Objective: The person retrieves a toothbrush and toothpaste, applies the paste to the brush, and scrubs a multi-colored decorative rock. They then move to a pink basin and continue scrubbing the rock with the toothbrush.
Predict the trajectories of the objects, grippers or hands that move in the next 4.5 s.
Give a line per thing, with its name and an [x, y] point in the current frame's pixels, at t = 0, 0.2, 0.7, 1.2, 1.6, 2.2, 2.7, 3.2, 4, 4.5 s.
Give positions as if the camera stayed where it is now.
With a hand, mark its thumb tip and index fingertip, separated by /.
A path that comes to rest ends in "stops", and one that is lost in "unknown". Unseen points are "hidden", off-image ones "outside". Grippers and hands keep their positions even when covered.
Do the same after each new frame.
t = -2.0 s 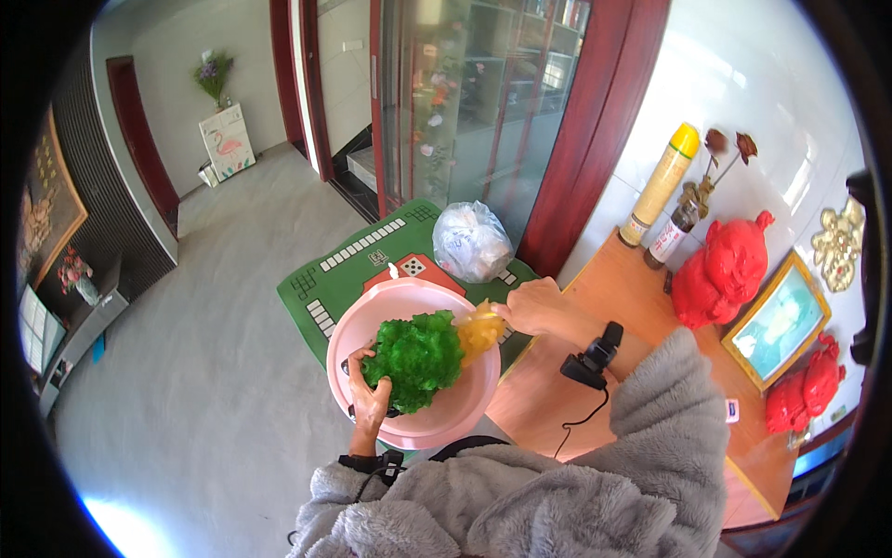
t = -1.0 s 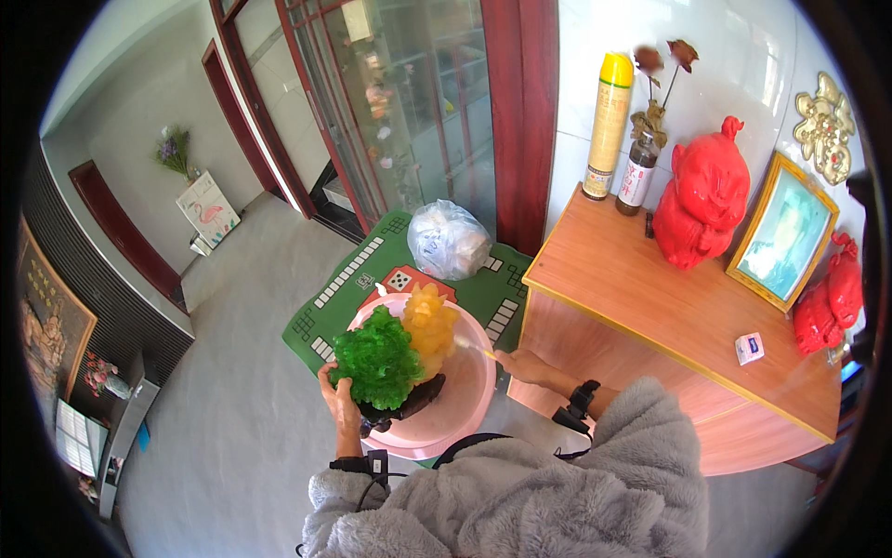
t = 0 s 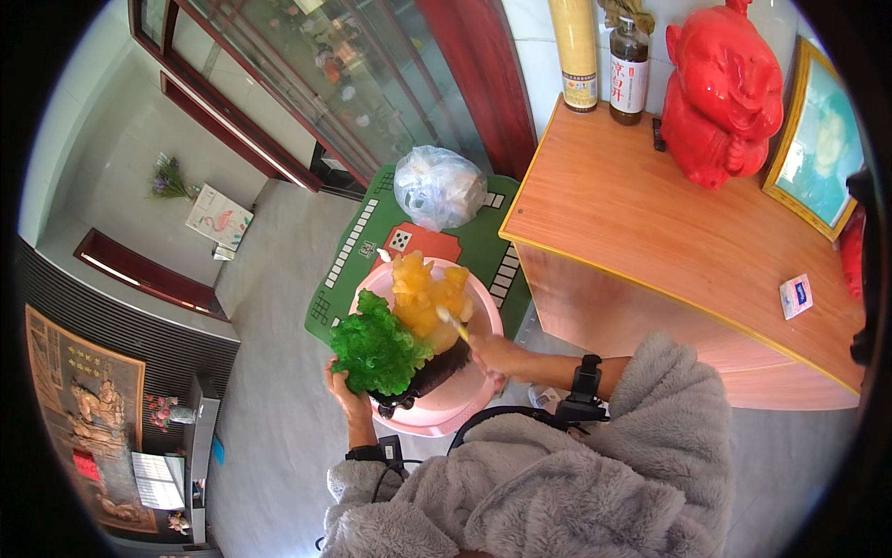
yellow and white toothbrush: [459, 328] [457, 312] [473, 341] [483, 317] [440, 360] [470, 335] [446, 335] [452, 349] [455, 343] [440, 357]
left hand: [344, 372]/[338, 355] [344, 370]/[336, 353] [351, 366]/[341, 352] [352, 366]/[342, 352] [350, 366]/[340, 352] [350, 368]/[341, 354] [351, 371]/[341, 357] [370, 396]/[362, 386] [357, 392]/[360, 383] [363, 389]/[364, 382]
right hand: [462, 333]/[472, 357] [462, 341]/[468, 357] [471, 342]/[476, 356] [482, 321]/[484, 341] [445, 356]/[451, 372] [462, 342]/[465, 361] [436, 338]/[442, 347] [455, 349]/[459, 373] [447, 364]/[445, 384] [436, 363]/[442, 386]

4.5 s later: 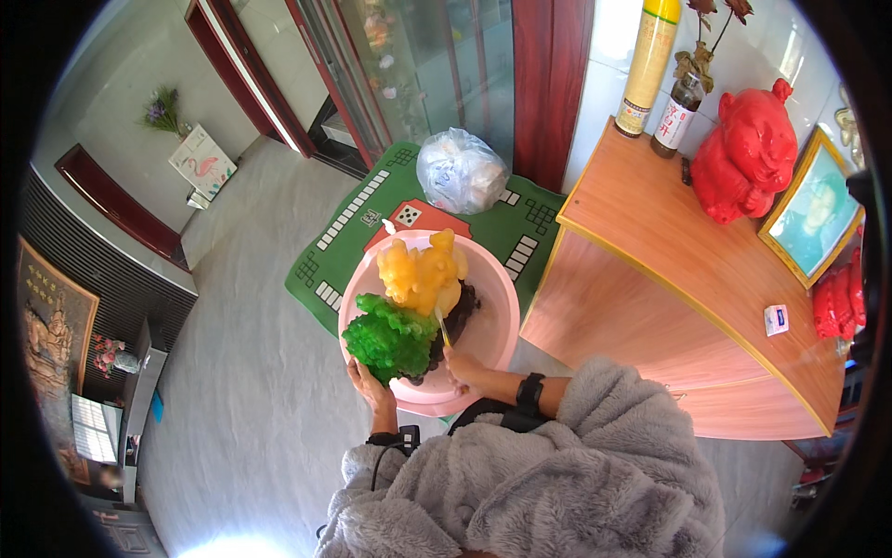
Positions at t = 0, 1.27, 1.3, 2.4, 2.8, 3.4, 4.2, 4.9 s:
yellow and white toothbrush: [445, 335] [436, 333] [439, 330] [443, 327] [454, 309] [454, 335] [440, 319] [410, 330]
right hand: [440, 341]/[442, 366] [436, 330]/[432, 351] [435, 330]/[431, 351] [444, 326]/[442, 348] [444, 325]/[442, 345] [458, 341]/[476, 366] [456, 329]/[480, 348] [434, 351]/[454, 366]

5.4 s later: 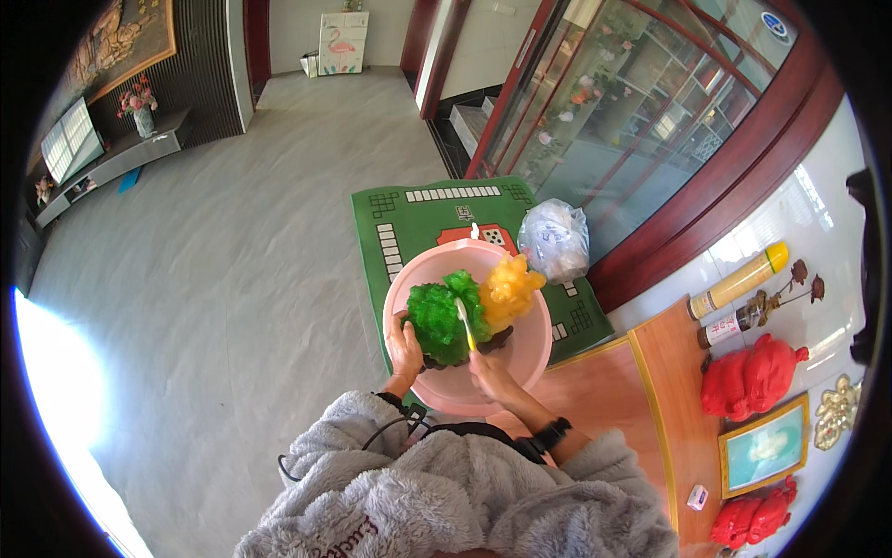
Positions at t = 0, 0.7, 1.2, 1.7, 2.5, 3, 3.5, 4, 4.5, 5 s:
yellow and white toothbrush: [468, 331] [467, 317] [448, 316] [451, 307] [440, 283] [434, 281] [441, 250] [511, 277] [487, 332] [526, 302]
right hand: [477, 351]/[480, 378] [481, 342]/[490, 350] [461, 331]/[478, 347] [470, 320]/[488, 318] [438, 277]/[456, 253] [438, 274]/[450, 246] [439, 252]/[462, 229] [525, 278]/[538, 299] [500, 352]/[502, 374] [538, 330]/[532, 355]

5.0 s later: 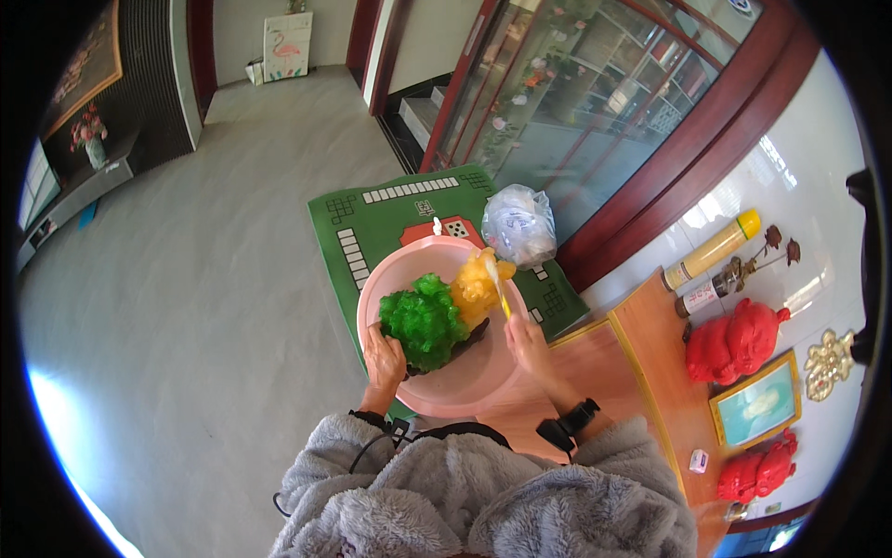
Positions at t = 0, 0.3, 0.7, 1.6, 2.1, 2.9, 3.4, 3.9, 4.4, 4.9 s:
yellow and white toothbrush: [502, 296] [530, 322] [490, 323] [483, 328] [511, 302] [483, 351] [501, 314] [521, 303] [510, 290] [495, 289]
left hand: [388, 336]/[380, 322] [383, 337]/[375, 318] [379, 341]/[372, 314] stops
right hand: [518, 323]/[515, 348] [529, 331]/[526, 354] [499, 322]/[498, 348] [498, 340]/[489, 354] [524, 309]/[525, 327] [489, 349]/[488, 374] [508, 310]/[498, 329] [523, 309]/[515, 320] [524, 307]/[516, 314] [508, 303]/[500, 307]

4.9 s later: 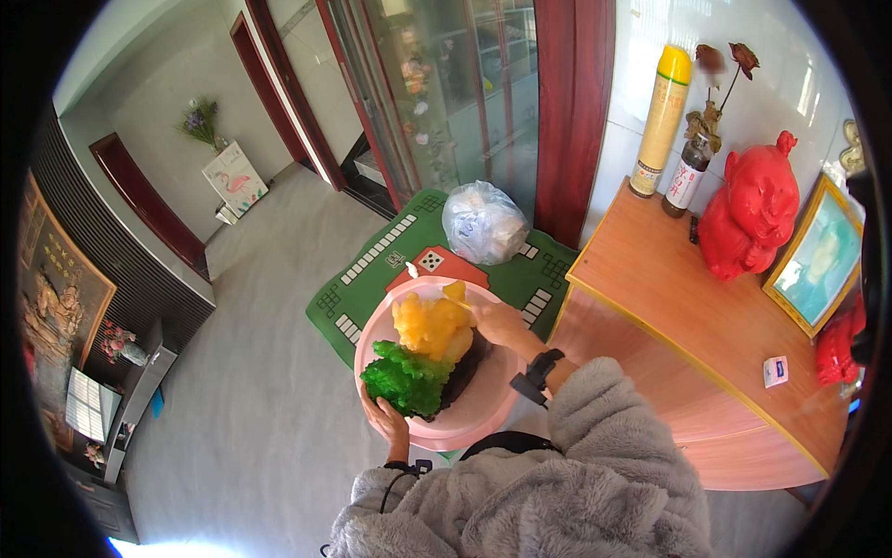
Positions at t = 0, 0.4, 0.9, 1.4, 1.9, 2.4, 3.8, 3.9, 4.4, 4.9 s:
yellow and white toothbrush: [466, 307] [459, 303] [446, 311] [485, 321] [493, 311] [481, 321] [483, 313] [489, 318] [485, 338] [483, 324]
right hand: [482, 315]/[483, 319] [473, 305]/[485, 313] [454, 321]/[457, 321] [499, 322]/[495, 320] [505, 319]/[495, 311] [487, 338]/[486, 316] [492, 320]/[483, 311] [498, 328]/[491, 322] [491, 338]/[487, 316] [489, 332]/[483, 318]

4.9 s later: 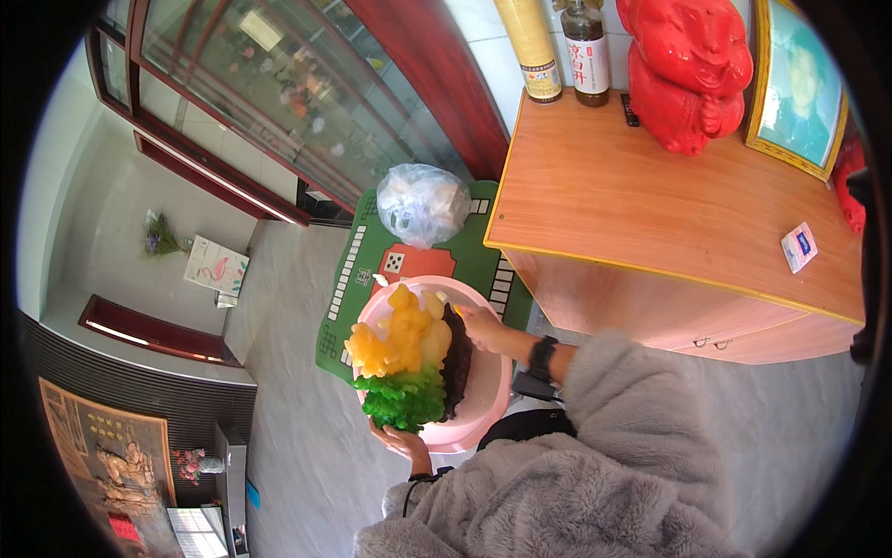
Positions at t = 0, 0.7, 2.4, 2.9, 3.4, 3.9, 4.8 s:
yellow and white toothbrush: [454, 310] [445, 317] [408, 341] [441, 327] [458, 356] [464, 323] [446, 343]
right hand: [463, 315]/[453, 302] [455, 318]/[439, 307] [431, 337]/[411, 327] [458, 336]/[441, 320] [475, 363]/[455, 347] [478, 334]/[465, 318] [448, 352]/[461, 365]

